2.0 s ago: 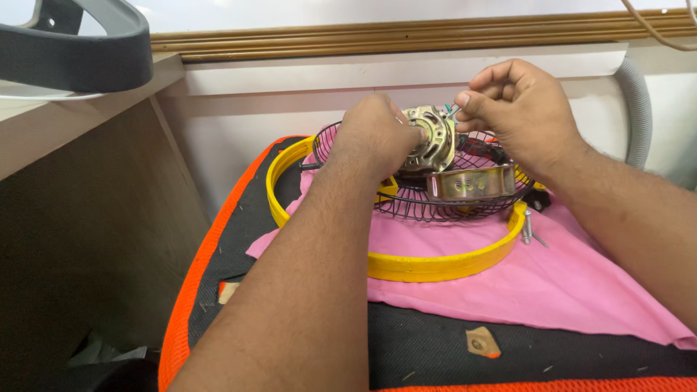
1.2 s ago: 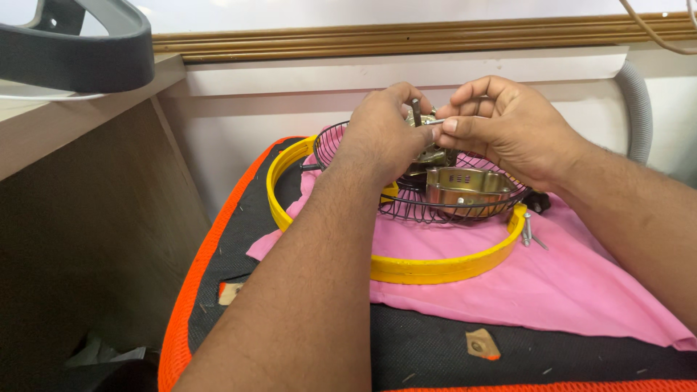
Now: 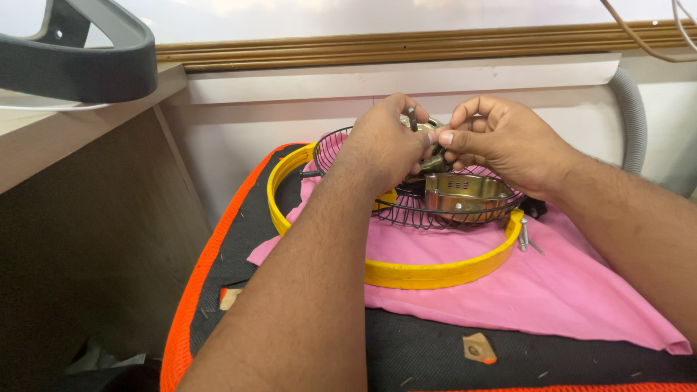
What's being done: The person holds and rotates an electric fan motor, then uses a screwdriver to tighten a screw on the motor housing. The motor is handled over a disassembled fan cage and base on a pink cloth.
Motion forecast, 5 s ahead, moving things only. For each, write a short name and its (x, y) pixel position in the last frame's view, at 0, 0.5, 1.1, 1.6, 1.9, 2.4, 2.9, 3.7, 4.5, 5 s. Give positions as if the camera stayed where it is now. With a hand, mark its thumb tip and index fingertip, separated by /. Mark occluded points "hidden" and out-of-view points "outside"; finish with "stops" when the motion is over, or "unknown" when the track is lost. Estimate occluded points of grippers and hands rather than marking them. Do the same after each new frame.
silver screw: (432, 134) (433, 132) (435, 129) (434, 132) (434, 132) (432, 140) (433, 141) (453, 112) (460, 147) (459, 151)
left hand: (435, 135)/(423, 124) (432, 137)/(422, 124) (430, 132)/(418, 111) (425, 123)/(419, 112) (425, 122)/(420, 113) (425, 128)/(420, 118) (425, 131)/(421, 120) (410, 132)/(401, 120) (416, 124)/(415, 121) (417, 122)/(415, 123)
right hand: (448, 137)/(451, 130) (466, 120)/(463, 103) (446, 126)/(439, 142) (447, 127)/(442, 152) (445, 130)/(442, 153) (444, 137)/(439, 150) (445, 141)/(442, 152) (468, 112)/(470, 122) (468, 132)/(479, 143) (467, 138)/(477, 148)

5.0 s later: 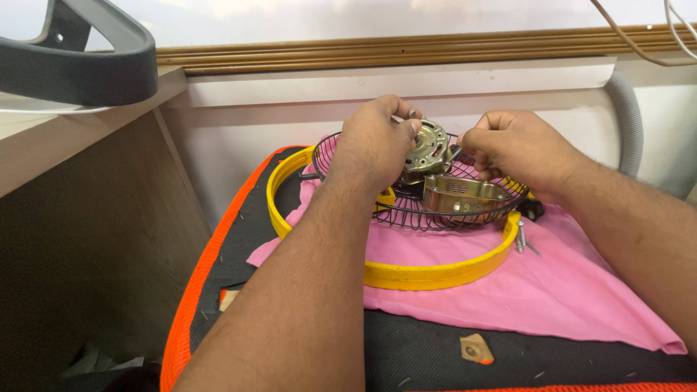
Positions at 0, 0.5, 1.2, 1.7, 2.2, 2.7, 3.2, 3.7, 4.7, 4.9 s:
electric fan motor with wires: (423, 152) (422, 153) (423, 153) (423, 153) (423, 153) (422, 153) (423, 154) (419, 150) (406, 148) (420, 148)
left hand: (414, 125)/(412, 126) (415, 126)/(416, 126) (414, 125)/(420, 121) (414, 124)/(422, 122) (414, 125)/(420, 123) (416, 125)/(420, 123) (415, 128)/(420, 125) (401, 120)/(404, 118) (366, 125)/(348, 107) (418, 126)/(419, 128)
right hand: (464, 141)/(474, 151) (467, 138)/(475, 149) (468, 139)/(475, 149) (457, 148)/(470, 157) (443, 156)/(451, 158) (452, 145)/(449, 156) (453, 153)/(453, 160) (465, 149)/(455, 146) (444, 170)/(441, 175) (445, 169)/(441, 175)

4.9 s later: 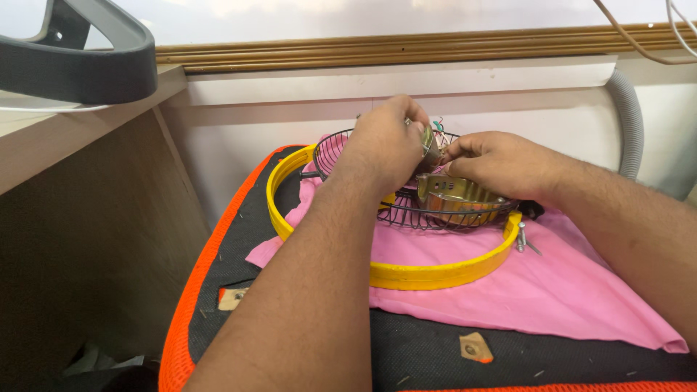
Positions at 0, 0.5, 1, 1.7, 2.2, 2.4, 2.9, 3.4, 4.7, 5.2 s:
silver screw: (407, 123) hidden hidden hidden hidden hidden hidden hidden (493, 236) (493, 236)
left hand: (417, 125)/(418, 127) (420, 153)/(414, 140) (392, 141)/(381, 123) (394, 127)/(367, 124) (392, 113)/(380, 132) (386, 140)/(376, 141) (385, 122)/(383, 126) (520, 171)/(539, 155) (427, 187)/(391, 136) (439, 166)/(410, 146)
right hand: (444, 168)/(440, 174) (443, 170)/(431, 164) (440, 173)/(437, 174) (441, 184)/(438, 172) (456, 164)/(446, 158) (455, 162)/(448, 158) (457, 160)/(450, 156) (488, 166)/(480, 153) (473, 137)/(469, 132) (481, 119)/(468, 131)

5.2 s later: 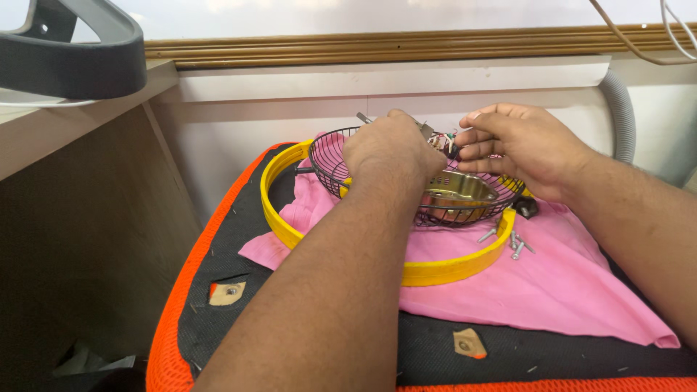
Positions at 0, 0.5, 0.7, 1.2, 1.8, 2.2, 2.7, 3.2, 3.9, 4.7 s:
electric fan motor with wires: (427, 138) (425, 107) (444, 115) (455, 127) (465, 108) (466, 109) (472, 114) (465, 118) (470, 130) (466, 133)
brass-colored motor end cover: (457, 197) (457, 197) (457, 197) (457, 197) (463, 186) (455, 184) (440, 127) (438, 125) (430, 123) (441, 132)
left hand: (433, 163)/(404, 143) (429, 77)/(393, 112) (442, 91)/(427, 119) (465, 139)/(404, 87) (463, 211)/(442, 189) (454, 195)/(430, 188) (421, 83)/(406, 121) (402, 65)/(429, 119) (465, 125)/(429, 115) (491, 164)/(417, 110)
right hand: (476, 117)/(462, 129) (469, 119)/(459, 130) (473, 135)/(445, 127) (477, 125)/(455, 120) (484, 96)/(461, 102) (485, 95)/(464, 102) (481, 103)/(458, 111) (463, 112)/(448, 130) (468, 106)/(450, 124) (466, 126)/(438, 138)

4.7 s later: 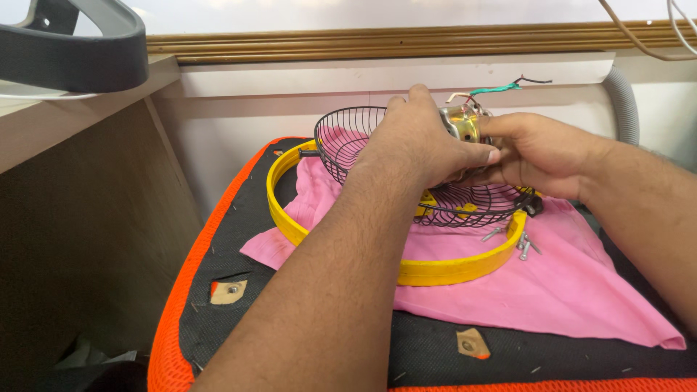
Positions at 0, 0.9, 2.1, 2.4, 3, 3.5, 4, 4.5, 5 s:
electric fan motor with wires: (468, 131) (457, 122) (459, 115) (448, 110) (442, 112) (446, 113) (460, 127) (477, 114) (481, 116)
brass-colored motor end cover: (444, 128) (444, 108) (450, 108) (437, 104) (433, 106) (437, 109) (463, 120) (489, 105) (499, 116)
left hand: (494, 162)/(419, 108) (493, 111)/(407, 82) (497, 129)/(407, 70) (478, 120)/(400, 81) (481, 113)/(397, 88) (484, 115)/(398, 94) (452, 89)/(428, 99) (474, 78)/(456, 138) (494, 103)/(436, 114)
right hand: (469, 124)/(440, 136) (512, 49)/(431, 110) (492, 89)/(474, 80) (472, 99)/(465, 82) (481, 91)/(464, 80) (480, 96)/(458, 90) (490, 103)/(442, 104) (510, 88)/(453, 81) (525, 53)/(458, 79)

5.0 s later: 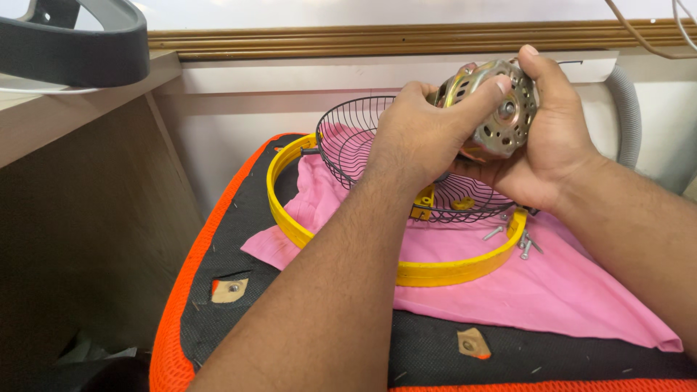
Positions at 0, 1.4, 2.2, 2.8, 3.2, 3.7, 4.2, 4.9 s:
electric fan motor with wires: (482, 111) (486, 120) (482, 124) (478, 120) (482, 122) (476, 127) stops
brass-colored motor end cover: (501, 111) (505, 122) (501, 124) (493, 116) (498, 118) (486, 122) stops
left hand: (496, 97)/(437, 109) (507, 117)/(490, 77) (498, 114)/(479, 85) (487, 100)/(469, 77) (468, 87)/(470, 83) (435, 89)/(457, 91) (433, 102)/(438, 83) (434, 107)/(456, 80)
right hand: (529, 46)/(460, 72) (529, 48)/(460, 83) (519, 50)/(455, 88) (502, 58)/(451, 87) (507, 59)/(456, 87) (494, 68)/(438, 94) (500, 63)/(457, 85) (504, 63)/(458, 88)

